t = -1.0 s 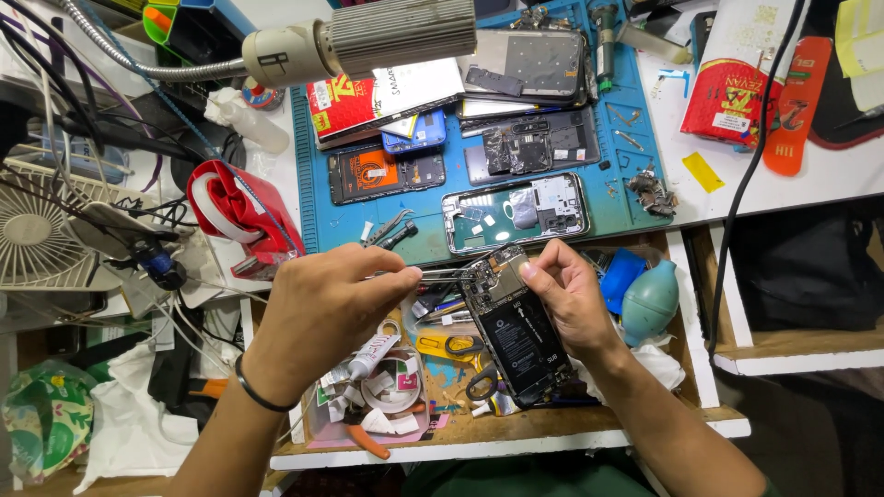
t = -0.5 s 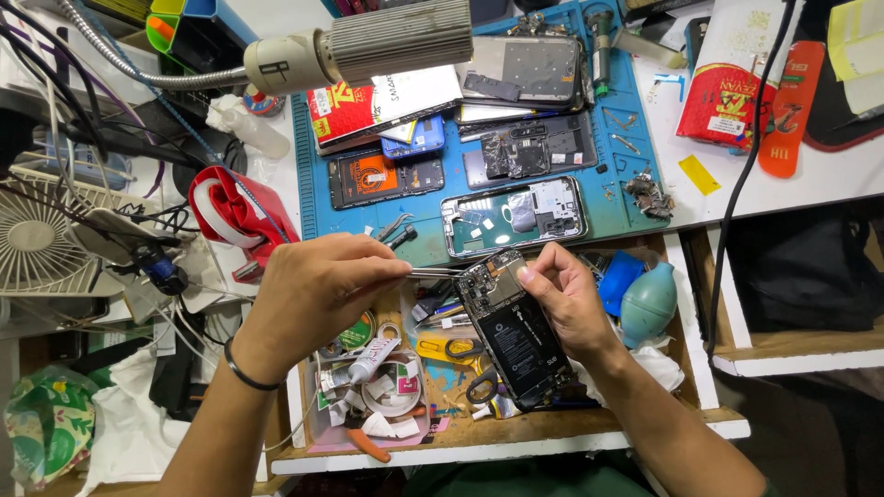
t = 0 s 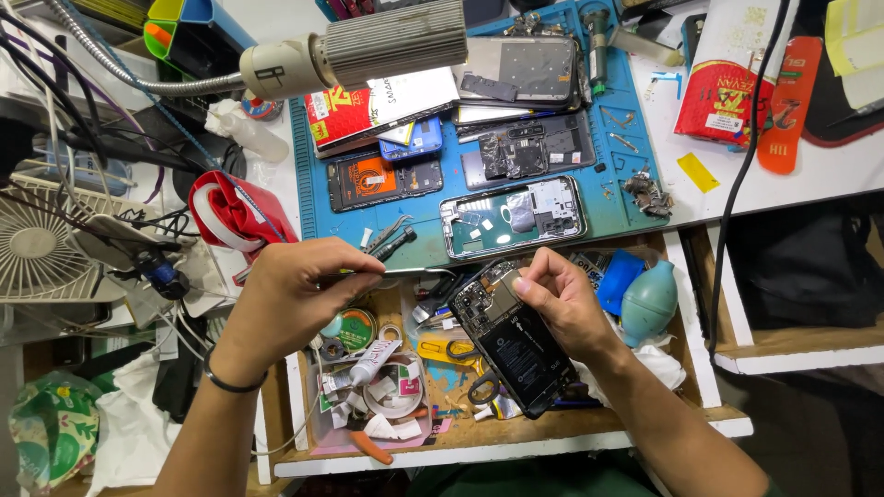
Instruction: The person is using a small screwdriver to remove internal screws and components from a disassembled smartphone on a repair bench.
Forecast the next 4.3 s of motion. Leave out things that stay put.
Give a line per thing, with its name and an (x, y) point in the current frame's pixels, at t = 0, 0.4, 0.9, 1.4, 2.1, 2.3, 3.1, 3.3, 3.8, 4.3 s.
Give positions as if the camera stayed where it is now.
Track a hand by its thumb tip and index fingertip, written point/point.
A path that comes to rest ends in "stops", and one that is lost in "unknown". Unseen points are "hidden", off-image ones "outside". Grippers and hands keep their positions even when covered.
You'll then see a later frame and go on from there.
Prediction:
opened smartphone with black battery: (511, 338) (514, 340) (515, 325) (516, 313) (514, 317) stops
curved metal tweezers: (392, 272) (389, 258) (414, 330) (451, 303) (440, 304) stops
left hand: (374, 275)/(386, 273) (377, 266)/(389, 257) (401, 357)/(385, 314) (441, 325)/(435, 301) (433, 320)/(424, 305) (431, 321)/(422, 306) (426, 324)/(419, 308) (426, 325)/(419, 307) stops
right hand: (515, 278)/(527, 289) (512, 281)/(524, 292) (526, 269)/(544, 282) (535, 262)/(550, 275) (532, 269)/(547, 282) (532, 269)/(548, 283) (524, 274)/(542, 289) stops

